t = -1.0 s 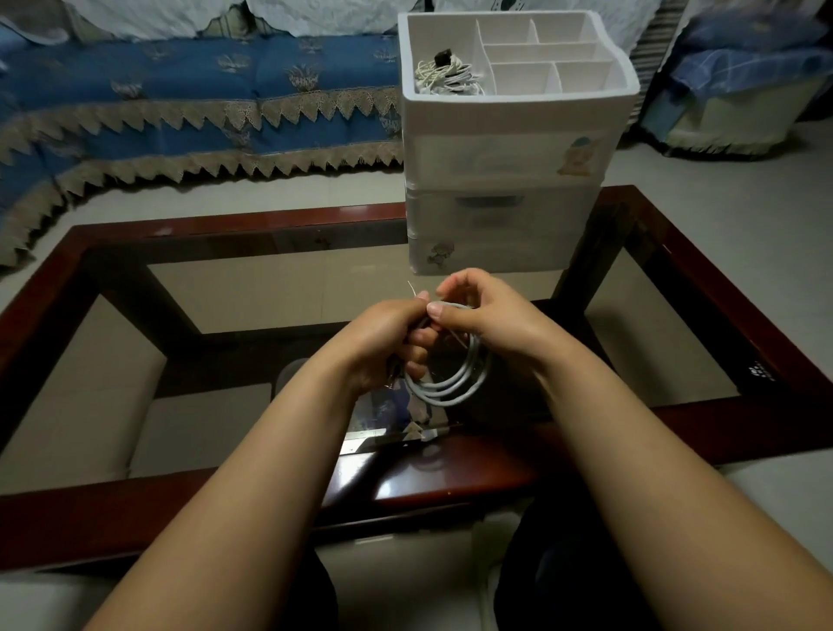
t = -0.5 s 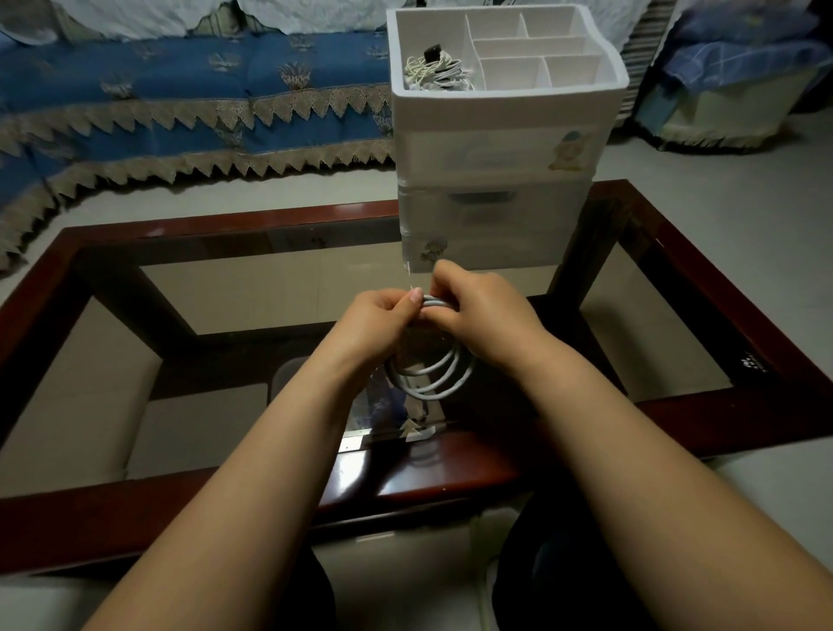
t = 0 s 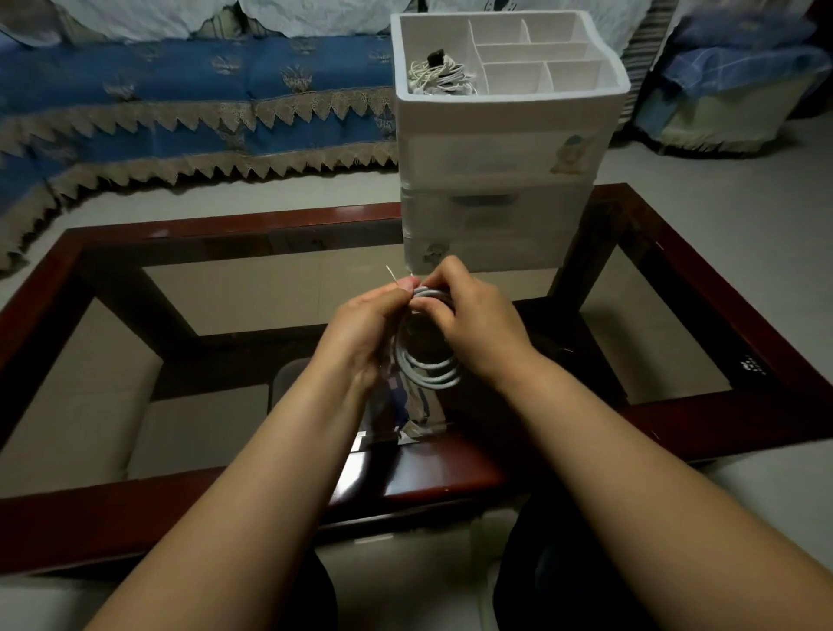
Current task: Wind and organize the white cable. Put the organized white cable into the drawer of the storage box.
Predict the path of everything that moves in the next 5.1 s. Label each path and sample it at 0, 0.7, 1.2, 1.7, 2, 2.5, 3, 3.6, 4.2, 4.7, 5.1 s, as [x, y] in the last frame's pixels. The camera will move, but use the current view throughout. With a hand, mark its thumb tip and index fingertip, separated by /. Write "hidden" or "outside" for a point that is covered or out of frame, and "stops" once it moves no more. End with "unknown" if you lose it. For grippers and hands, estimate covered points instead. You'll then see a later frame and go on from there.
coiled white cable: [428, 341] [451, 336] [462, 314] [459, 314] [469, 292] [448, 306] [446, 347] [440, 349] [443, 305] [416, 295] [409, 283]
left hand: [412, 289]/[426, 281] [428, 304]/[440, 289] [425, 271]/[417, 253] [417, 270]/[398, 256] [443, 283]/[429, 257] [434, 270]/[414, 249] [458, 297]/[466, 284] [461, 305]/[471, 293] [425, 305]/[408, 267] [387, 295]/[388, 279] [380, 288]/[379, 275]
right hand: [409, 298]/[428, 287] [423, 318]/[443, 302] [423, 278]/[405, 295] [421, 278]/[414, 295] [445, 290]/[452, 305] [446, 261]/[421, 296] [467, 257]/[422, 320] [441, 319]/[436, 347] [468, 284]/[444, 293] [480, 224]/[476, 243] [482, 245]/[482, 266]

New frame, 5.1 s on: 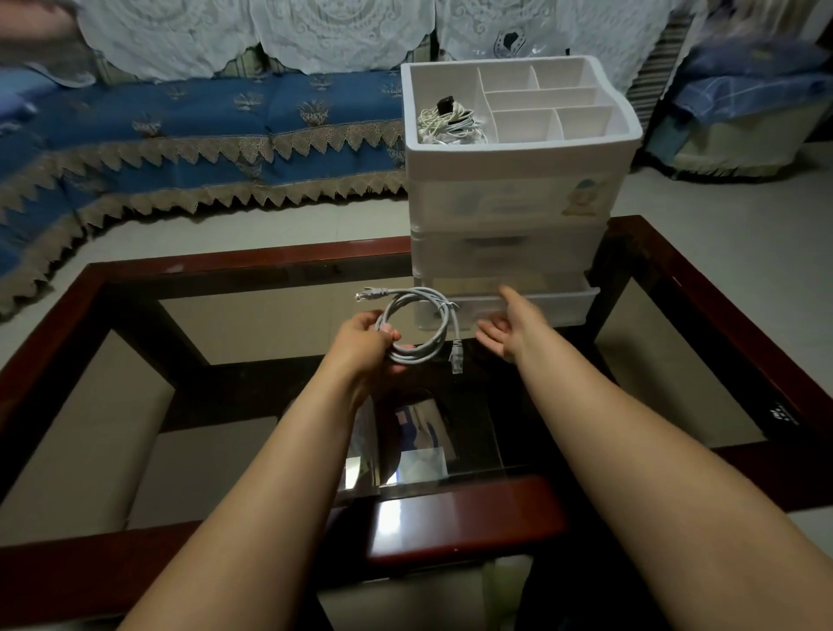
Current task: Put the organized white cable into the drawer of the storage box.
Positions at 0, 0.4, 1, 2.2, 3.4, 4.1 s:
coiled white cable: [418, 325] [420, 326] [436, 316] [493, 314] hidden hidden
translucent plastic drawer: [505, 304] [503, 304] [505, 331] [509, 330] [502, 287] [492, 286]
left hand: [389, 331]/[388, 316] [392, 333]/[391, 317] [409, 326]/[414, 314] [473, 330]/[445, 332] [463, 276]/[396, 228] [452, 298]/[411, 267]
right hand: [493, 285]/[493, 304] [508, 270]/[517, 284] [499, 310]/[503, 288] [499, 294]/[500, 301] [525, 247]/[513, 228] [518, 263]/[514, 229]

